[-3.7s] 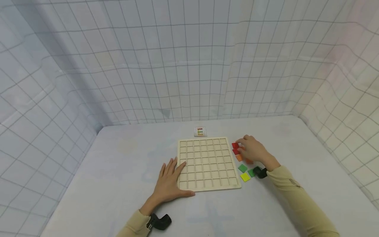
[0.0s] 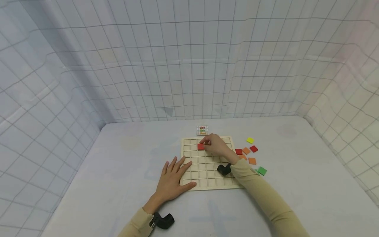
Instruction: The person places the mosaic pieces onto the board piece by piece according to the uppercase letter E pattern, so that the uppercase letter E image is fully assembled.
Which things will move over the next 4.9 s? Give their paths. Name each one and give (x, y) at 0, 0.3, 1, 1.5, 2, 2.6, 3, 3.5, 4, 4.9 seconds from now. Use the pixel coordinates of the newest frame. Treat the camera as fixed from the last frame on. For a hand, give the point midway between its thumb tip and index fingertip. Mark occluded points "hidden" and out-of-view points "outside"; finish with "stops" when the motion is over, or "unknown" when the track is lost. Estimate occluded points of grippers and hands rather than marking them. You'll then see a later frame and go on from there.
red square tile: (239, 151) (239, 151) (239, 151) (239, 151) (239, 151) (239, 150) (239, 150) (239, 151) (233, 148) (210, 147)
right hand: (196, 145) (197, 146) (225, 146) (234, 148) (231, 152) (232, 151) (233, 151) (234, 151) (227, 147) (205, 146)

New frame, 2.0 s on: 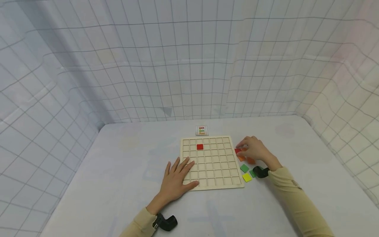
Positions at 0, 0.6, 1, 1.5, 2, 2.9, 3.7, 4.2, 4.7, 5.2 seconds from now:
red square tile: (238, 151) (238, 150) (239, 150) (238, 151) (233, 148) (210, 147) stops
right hand: (231, 152) (231, 151) (232, 151) (233, 151) (226, 147) (205, 146) stops

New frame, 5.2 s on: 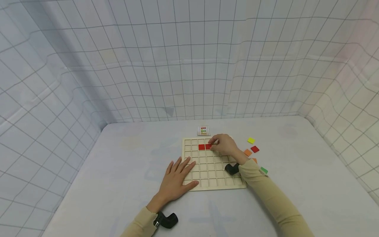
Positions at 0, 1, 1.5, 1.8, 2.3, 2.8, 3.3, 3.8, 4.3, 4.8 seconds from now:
red square tile: (255, 149) (255, 149) (255, 149) (256, 151) (257, 152) (258, 155) (255, 149) (226, 147) (216, 147) (215, 147)
right hand: (204, 146) (234, 149) (244, 150) (247, 152) (249, 155) (250, 157) (244, 152) (219, 148) (211, 146) (210, 146)

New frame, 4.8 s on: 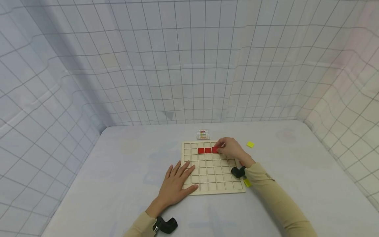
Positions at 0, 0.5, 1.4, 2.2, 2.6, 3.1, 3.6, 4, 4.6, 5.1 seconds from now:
yellow square tile: (250, 144) (250, 144) (250, 144) (250, 145) (248, 146) (246, 149) (244, 149) (225, 150) (205, 158) (202, 157)
right hand: (210, 149) (211, 150) (234, 144) (244, 147) (241, 147) (241, 149) (238, 148) (219, 151) (200, 157) (197, 156)

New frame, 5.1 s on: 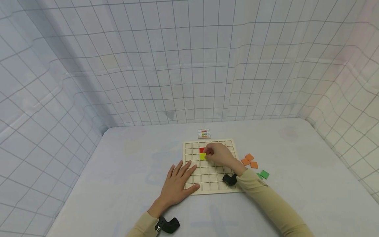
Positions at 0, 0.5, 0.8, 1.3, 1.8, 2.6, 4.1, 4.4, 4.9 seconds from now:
green square tile: (264, 174) (264, 174) (264, 174) (264, 174) (265, 174) (266, 174) (213, 165) (206, 164) (203, 163)
right hand: (199, 156) (199, 156) (200, 158) (213, 164) (247, 171) (257, 175) (209, 166) (201, 164) (198, 162)

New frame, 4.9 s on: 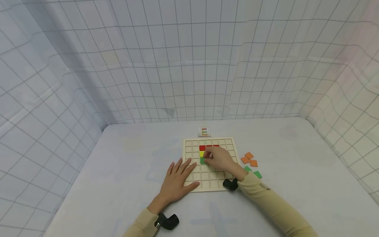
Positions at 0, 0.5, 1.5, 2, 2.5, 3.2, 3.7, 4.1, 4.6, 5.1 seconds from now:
green square tile: (248, 169) (248, 169) (248, 169) (248, 169) (247, 169) (226, 163) (214, 161) stops
right hand: (198, 160) (201, 165) (240, 170) (241, 171) (240, 169) (219, 164) (208, 161) stops

